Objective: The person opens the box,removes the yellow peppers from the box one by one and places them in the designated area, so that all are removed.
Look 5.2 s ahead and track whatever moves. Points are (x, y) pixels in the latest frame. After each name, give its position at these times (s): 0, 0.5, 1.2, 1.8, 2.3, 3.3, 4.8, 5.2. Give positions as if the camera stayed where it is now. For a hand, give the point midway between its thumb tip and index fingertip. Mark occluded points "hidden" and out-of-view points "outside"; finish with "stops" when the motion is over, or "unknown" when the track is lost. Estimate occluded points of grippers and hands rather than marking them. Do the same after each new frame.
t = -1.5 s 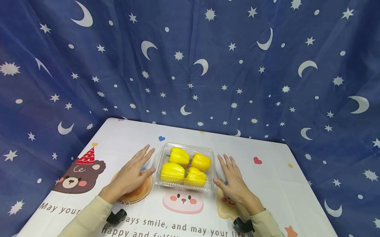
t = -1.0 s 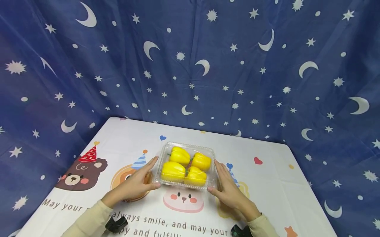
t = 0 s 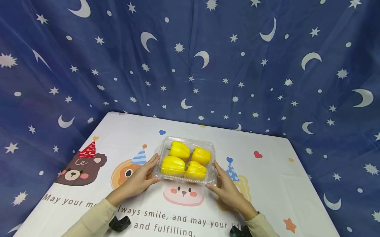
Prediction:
left hand: (161, 167) (160, 167) (162, 166) (161, 166) (160, 166) (160, 166) (159, 156) (159, 154)
right hand: (209, 172) (210, 171) (210, 171) (210, 171) (209, 171) (210, 172) (214, 164) (215, 162)

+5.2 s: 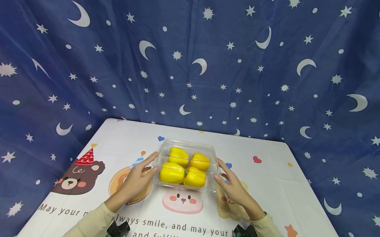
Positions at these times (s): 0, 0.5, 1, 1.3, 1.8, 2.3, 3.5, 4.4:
clear plastic clamshell box: (186, 163) (186, 163) (186, 162) (186, 162) (187, 161) (187, 159) (187, 155) (188, 152)
left hand: (158, 160) (158, 155) (158, 149) (159, 147) (159, 142) (160, 136) (160, 124) (163, 117)
right hand: (214, 167) (215, 164) (217, 161) (219, 160) (217, 164) (213, 169) (210, 172) (210, 172)

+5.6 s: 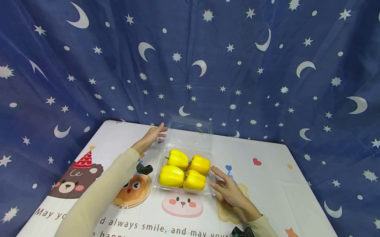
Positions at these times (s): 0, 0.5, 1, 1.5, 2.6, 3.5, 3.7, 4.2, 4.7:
left hand: (165, 126) (163, 132) (160, 135) (159, 154) (159, 164) stops

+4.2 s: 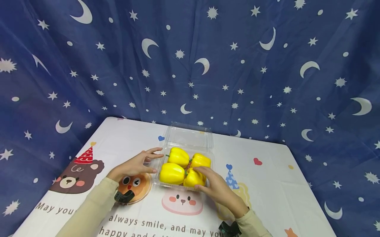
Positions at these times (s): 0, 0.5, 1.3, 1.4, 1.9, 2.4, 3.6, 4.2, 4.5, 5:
yellow bell pepper: (195, 178) (194, 178) (194, 178) (194, 178) (195, 177) (199, 173) (214, 161) (223, 157) (226, 156) (230, 156)
right hand: (193, 177) (191, 176) (189, 177) (189, 178) (192, 176) (197, 172) (214, 159) (224, 153) (227, 152) (231, 151)

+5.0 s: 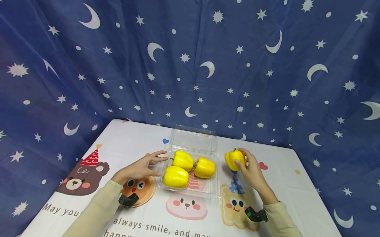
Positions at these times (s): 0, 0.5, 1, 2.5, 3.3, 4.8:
right hand: (236, 154) (238, 158) (237, 159) (238, 155) (228, 154) (207, 163)

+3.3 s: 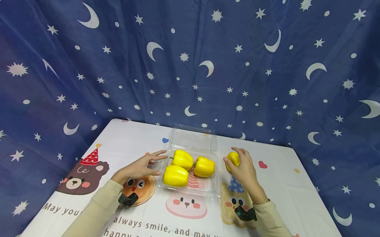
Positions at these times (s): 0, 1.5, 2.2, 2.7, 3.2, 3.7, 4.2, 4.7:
right hand: (228, 153) (206, 162) (203, 164) (202, 165) (202, 165) (203, 165) (204, 163) (207, 160)

